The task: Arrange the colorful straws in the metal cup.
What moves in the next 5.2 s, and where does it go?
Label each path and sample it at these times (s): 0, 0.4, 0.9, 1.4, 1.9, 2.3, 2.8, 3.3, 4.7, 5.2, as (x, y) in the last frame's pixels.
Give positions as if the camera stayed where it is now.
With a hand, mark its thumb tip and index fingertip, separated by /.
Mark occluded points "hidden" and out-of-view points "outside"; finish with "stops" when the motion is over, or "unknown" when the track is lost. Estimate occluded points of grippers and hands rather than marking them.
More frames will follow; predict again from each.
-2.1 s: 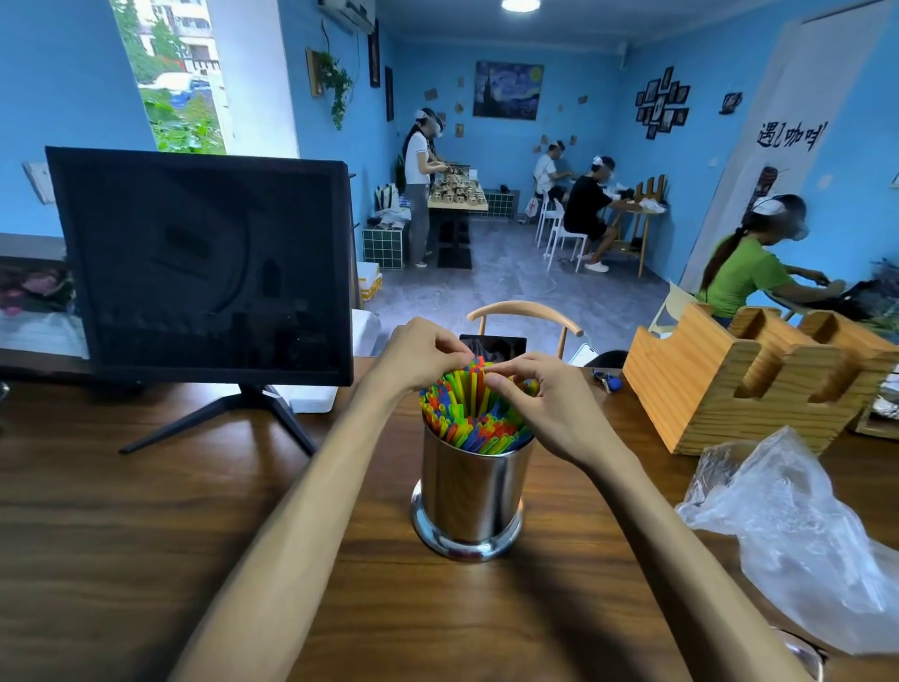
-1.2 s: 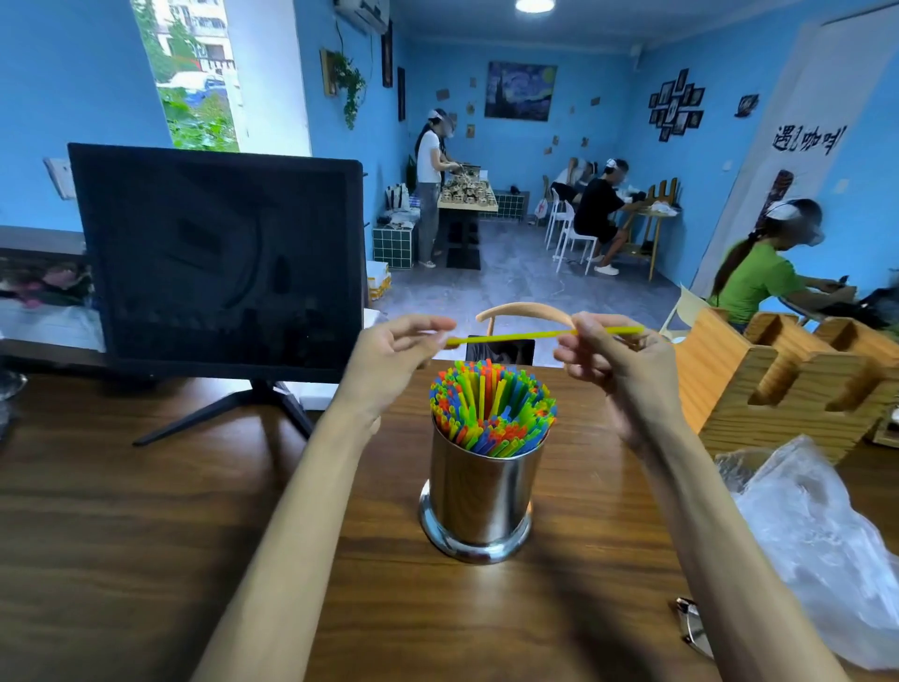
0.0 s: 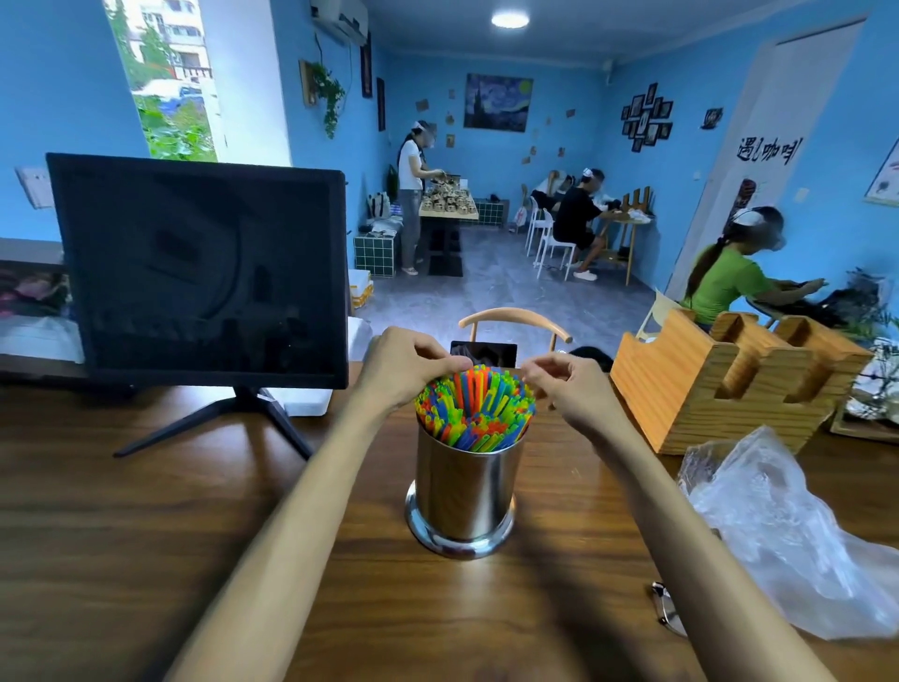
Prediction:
yellow straw: hidden hidden (524, 373) (465, 329) (549, 339) (527, 358) hidden hidden hidden hidden
left hand: (469, 360)/(452, 367) (465, 358)/(460, 371) (467, 336)/(463, 327) (458, 304)/(441, 280) (500, 391)/(484, 398) (475, 365)/(478, 363) (468, 364)/(475, 362) (493, 364)/(486, 345) (367, 310)/(357, 295) (470, 379)/(470, 375)
right hand: (523, 363)/(520, 369) (516, 386)/(518, 394) (524, 337)/(534, 331) (506, 357)/(494, 367) (577, 307)/(570, 312) (532, 329)/(543, 286) (489, 363)/(484, 369) (494, 340)/(490, 353) (519, 339)/(514, 338) (507, 369)/(503, 373)

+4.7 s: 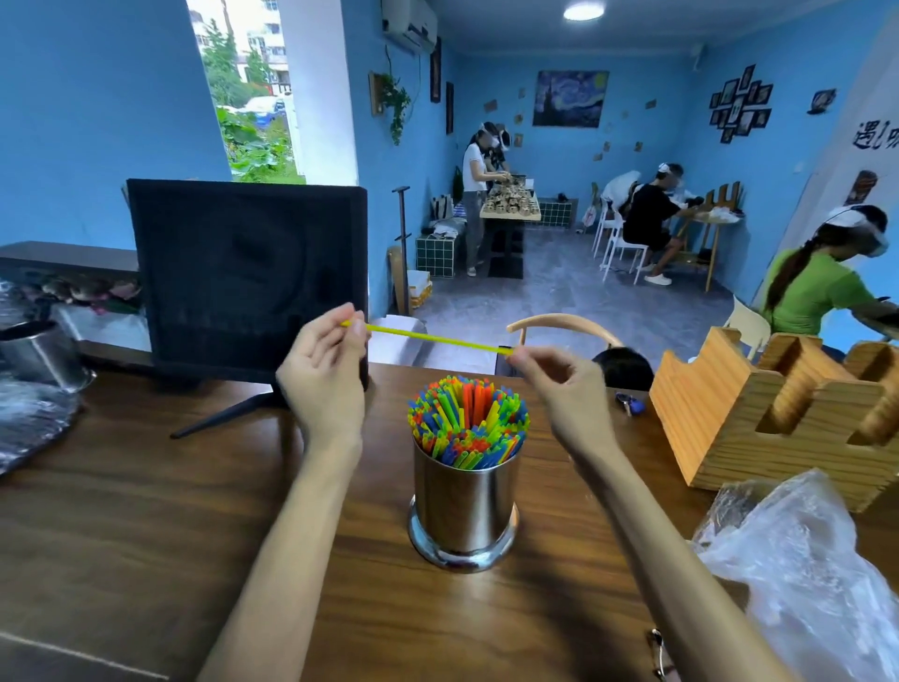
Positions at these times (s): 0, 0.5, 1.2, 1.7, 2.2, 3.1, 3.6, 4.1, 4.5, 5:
green straw: hidden hidden hidden (456, 318) (512, 327) hidden hidden hidden hidden hidden
red straw: hidden hidden hidden hidden hidden hidden (475, 357) (448, 328) (492, 365) hidden
left hand: (359, 324)/(351, 309) (466, 394)/(467, 390) (465, 372)/(455, 376) (426, 266)/(433, 252) (447, 349)/(447, 347) (456, 373)/(463, 373) (478, 360)/(479, 349) (433, 327)/(426, 321) (483, 399)/(478, 408) (460, 388)/(465, 368)
right hand: (516, 357)/(514, 355) (506, 386)/(502, 390) (500, 372)/(493, 376) (474, 362)/(467, 358) (530, 295)/(539, 275) (486, 367)/(484, 376) (471, 322)/(466, 330) (525, 329)/(513, 339) (491, 343)/(506, 317) (472, 370)/(478, 384)

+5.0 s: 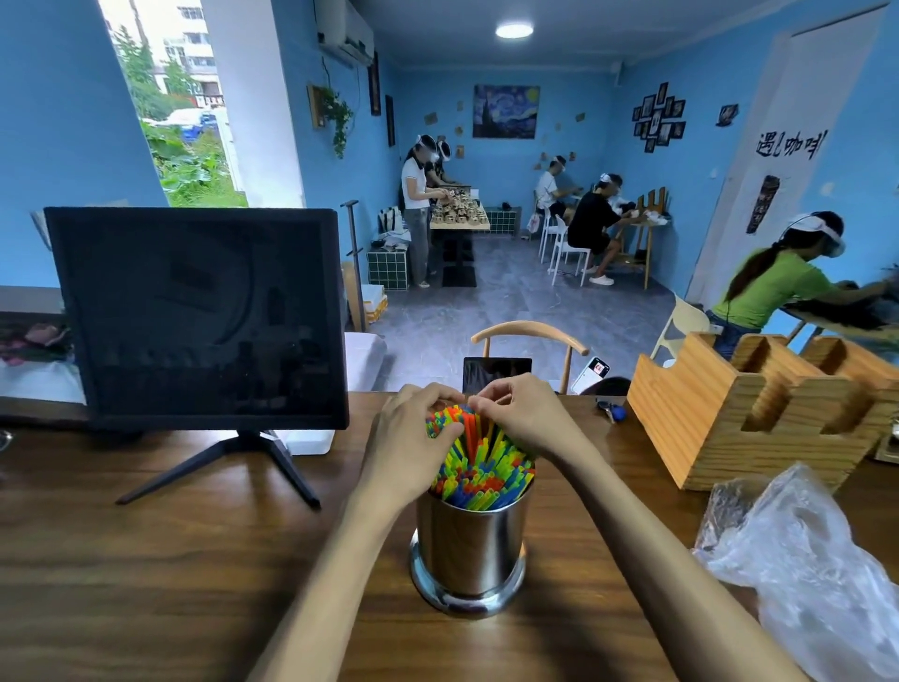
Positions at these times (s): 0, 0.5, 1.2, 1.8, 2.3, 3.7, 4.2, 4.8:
green straw: hidden (467, 391) (429, 366) (515, 369) (519, 392) hidden hidden hidden
red straw: hidden (476, 397) (434, 360) (518, 360) (439, 346) hidden hidden hidden
left hand: (460, 421)/(464, 397) (466, 384)/(475, 382) (410, 337)/(382, 317) (431, 392)/(426, 386) (358, 341)/(322, 306) (430, 427)/(434, 393) (420, 420)/(435, 396) (423, 420)/(422, 435)
right hand: (468, 398)/(475, 412) (468, 358)/(460, 356) (477, 415)/(475, 403) (559, 346)/(570, 330) (540, 342)/(544, 325) (511, 417)/(486, 399) (515, 432)/(499, 407) (513, 445)/(497, 418)

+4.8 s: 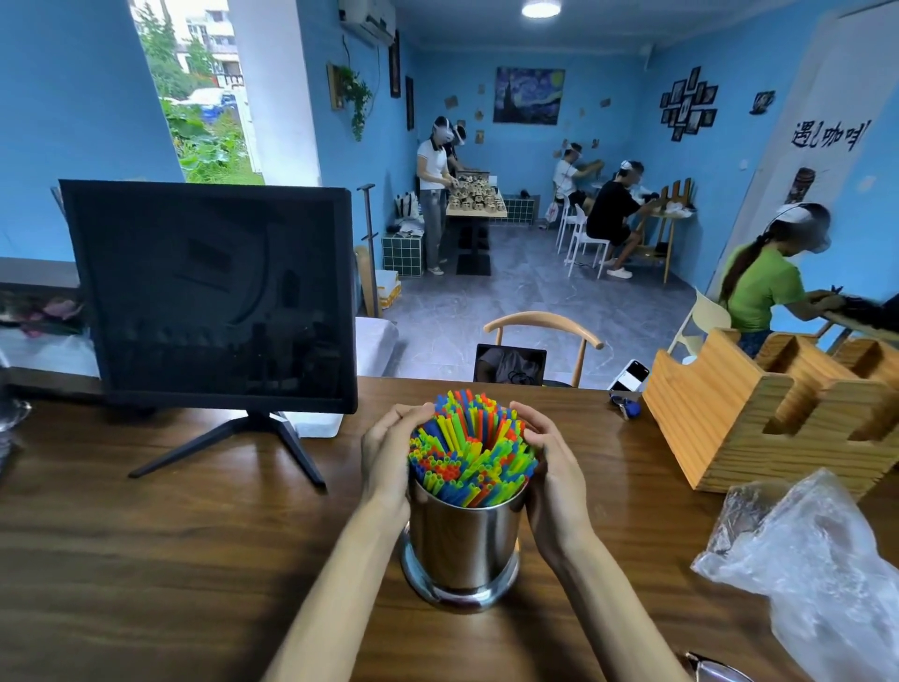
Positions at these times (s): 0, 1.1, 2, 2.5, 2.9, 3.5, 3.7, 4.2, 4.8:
red and yellow straw pair: hidden hidden hidden (436, 335) (534, 373) hidden hidden hidden hidden
left hand: (432, 407)/(430, 423) (436, 383)/(435, 377) (450, 375)/(454, 385) (348, 270)/(364, 266) (449, 423)/(456, 422) (440, 396)/(446, 395) (442, 402)/(449, 401) (440, 403)/(447, 396) (495, 386)/(470, 346)
right hand: (523, 438)/(508, 409) (580, 336)/(564, 338) (493, 404)/(488, 405) (506, 380)/(488, 376) (596, 324)/(577, 329) (471, 417)/(462, 417) (490, 380)/(484, 375) (475, 389)/(488, 387) (489, 347)/(491, 315)

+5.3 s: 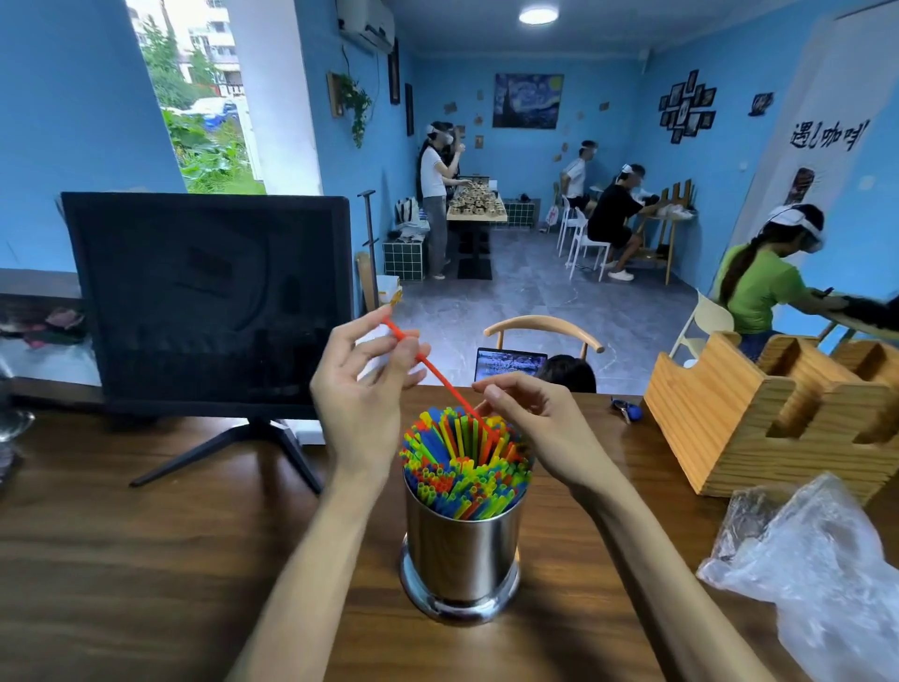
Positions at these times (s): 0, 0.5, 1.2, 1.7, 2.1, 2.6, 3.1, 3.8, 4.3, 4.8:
red straw: (440, 377) (516, 368) hidden hidden hidden hidden hidden hidden hidden hidden
yellow straw: hidden hidden hidden (469, 365) (528, 397) hidden hidden hidden hidden hidden
red and blue straw pair: hidden hidden hidden hidden hidden hidden hidden (435, 358) (517, 369) (501, 379)
left hand: (412, 337)/(391, 315) (427, 400)/(426, 399) (432, 392)/(434, 390) (365, 349)/(383, 354) (430, 429)/(419, 426) (421, 426)/(429, 398) (426, 409)/(415, 420) (365, 320)/(365, 302) (455, 453)/(452, 435) (446, 448)/(457, 424)
right hand: (491, 390)/(478, 392) (581, 339)/(561, 338) (476, 407)/(470, 412) (543, 372)/(531, 376) (550, 346)/(535, 341) (460, 428)/(460, 426) (464, 417)/(457, 417) (501, 388)/(492, 382) (543, 326)/(581, 294) (508, 337)/(531, 301)

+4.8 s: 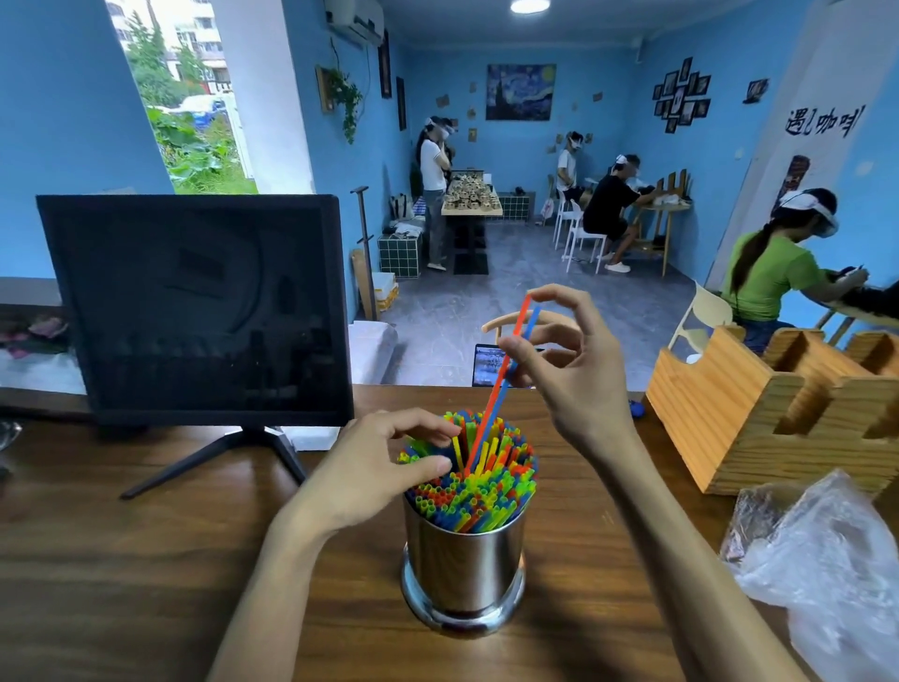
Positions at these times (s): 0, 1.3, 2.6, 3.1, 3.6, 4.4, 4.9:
bunch of colorful straws: (473, 478) (473, 478) (472, 459) (466, 464) (465, 471) (474, 469) (473, 468)
left hand: (445, 456)/(456, 431) (450, 422)/(437, 419) (466, 432)/(461, 416) (462, 440)/(456, 417) (458, 437)/(457, 419) (459, 420)/(463, 422) (453, 420)/(457, 422)
right hand: (507, 340)/(531, 301) (464, 428)/(458, 383) (476, 466)/(501, 408) (482, 462)/(496, 418) (521, 420)/(488, 413) (490, 426)/(475, 418) (494, 424)/(483, 413)

